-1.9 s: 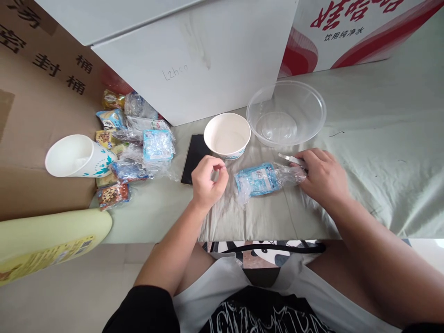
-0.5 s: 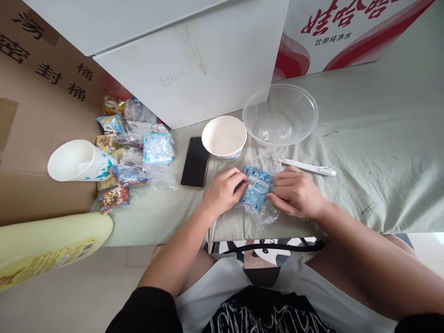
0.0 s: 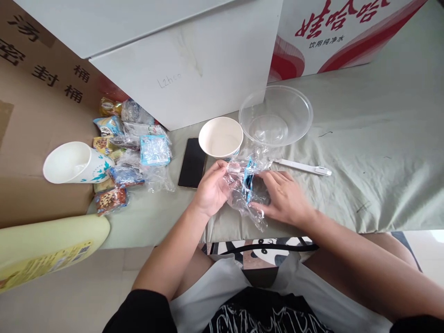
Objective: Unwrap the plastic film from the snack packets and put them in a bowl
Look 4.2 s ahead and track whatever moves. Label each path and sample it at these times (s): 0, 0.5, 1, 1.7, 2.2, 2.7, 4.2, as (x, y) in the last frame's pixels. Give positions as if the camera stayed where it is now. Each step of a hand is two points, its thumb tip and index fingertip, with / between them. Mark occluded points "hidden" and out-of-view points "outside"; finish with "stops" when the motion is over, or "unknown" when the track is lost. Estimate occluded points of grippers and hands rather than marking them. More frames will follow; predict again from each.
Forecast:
bunch of blue snack packets: (249, 180) (256, 177) (265, 114) stops
clear plastic film: (246, 190) (234, 181) (227, 196) (251, 189) stops
left hand: (229, 166)/(226, 173) (212, 162)/(211, 176) (211, 162)/(210, 180) (219, 167)/(236, 163) (243, 176)/(240, 175) (236, 174)/(226, 165) (230, 181)/(224, 169)
right hand: (247, 201)/(252, 181) (255, 185)/(255, 174) (306, 156)/(327, 112) (267, 172)/(267, 175) (269, 171)/(271, 173) (271, 170)/(274, 170) (278, 173)/(277, 174)

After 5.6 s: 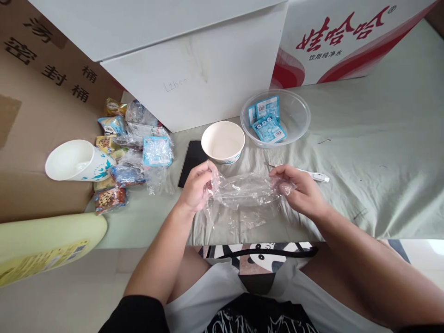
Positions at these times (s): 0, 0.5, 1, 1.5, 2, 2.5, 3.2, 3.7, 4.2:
clear plastic film: (244, 196) (254, 232) (246, 220) (268, 201) (256, 189) (264, 193) (254, 191) (255, 193) (255, 195)
left hand: (218, 174)/(213, 177) (233, 189)/(229, 190) (232, 181)/(230, 187) (238, 217)/(251, 176) (217, 167)/(225, 177) (234, 198)/(240, 179) (224, 190)/(232, 189) (226, 178)/(235, 187) (229, 179)/(236, 193)
right hand: (279, 189)/(269, 180) (275, 206)/(245, 192) (252, 219)/(241, 198) (270, 173)/(273, 175) (273, 173)/(275, 172) (273, 174)/(275, 173) (268, 178)/(271, 180) stops

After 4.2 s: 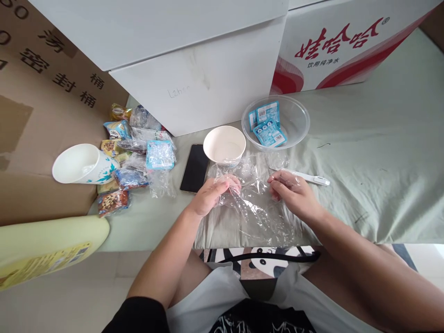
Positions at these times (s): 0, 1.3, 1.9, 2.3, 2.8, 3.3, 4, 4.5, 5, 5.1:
clear plastic film: (257, 198) (253, 199) (256, 195) (251, 187) (241, 195) (239, 192) (267, 204) (249, 231) (264, 208) (264, 205)
left hand: (230, 182)/(238, 196) (236, 182)/(238, 192) (226, 175)/(230, 190) (204, 164)/(216, 176) (184, 163)/(199, 169) (191, 162)/(205, 169) (187, 164)/(201, 180) (229, 179)/(233, 194) (202, 161)/(219, 165) (208, 164)/(231, 168)
right hand: (267, 182)/(269, 185) (267, 189)/(265, 191) (277, 176)/(282, 164) (299, 158)/(310, 151) (289, 172)/(276, 171) (287, 172)/(287, 176) (326, 180)/(312, 199) (251, 220)/(252, 218) (272, 183)/(273, 190) (280, 179)/(281, 188)

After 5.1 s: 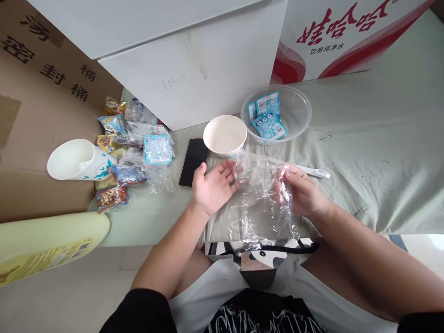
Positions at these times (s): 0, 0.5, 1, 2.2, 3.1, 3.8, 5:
clear plastic film: (264, 199) (263, 200) (256, 200) (251, 193) (247, 190) (247, 187) (249, 178)
left hand: (206, 158)/(230, 162) (238, 203)/(260, 182) (241, 186)/(241, 173) (237, 181)/(249, 181) (231, 175)/(243, 175) (236, 180)/(243, 181) (219, 171)/(217, 171)
right hand: (280, 172)/(281, 181) (265, 178)/(270, 183) (262, 176)/(264, 189) (261, 181)/(262, 170) (266, 178)/(268, 165) (264, 183)/(263, 173) (273, 175)/(274, 178)

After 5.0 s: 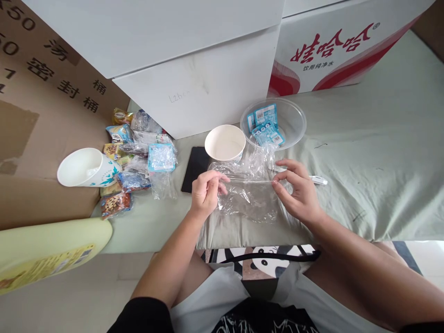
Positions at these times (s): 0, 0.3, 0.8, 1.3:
clear plastic film: (248, 185) (253, 194) (248, 195) (250, 190)
left hand: (220, 178)/(218, 178) (232, 187)/(231, 173) (229, 187)/(220, 196) (226, 179)/(225, 177)
right hand: (272, 182)/(273, 184) (278, 177)/(277, 182) (270, 187)/(275, 190) (267, 183)/(265, 172)

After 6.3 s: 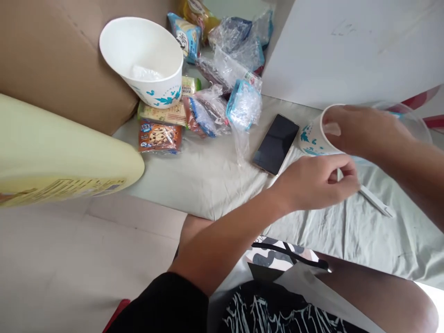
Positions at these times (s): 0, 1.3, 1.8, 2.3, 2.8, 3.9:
white utility knife: (372, 198) (372, 198) (372, 198) (372, 198) (372, 198) (361, 198)
film-wrapped blue snack packets: (243, 105) (243, 125) (286, 113) (389, 194) (372, 217) (365, 175)
left hand: (356, 182)/(346, 187) (328, 138)/(320, 150) (341, 145)/(329, 160) (366, 197)/(333, 177) (348, 221)/(352, 197) (343, 187)/(333, 160)

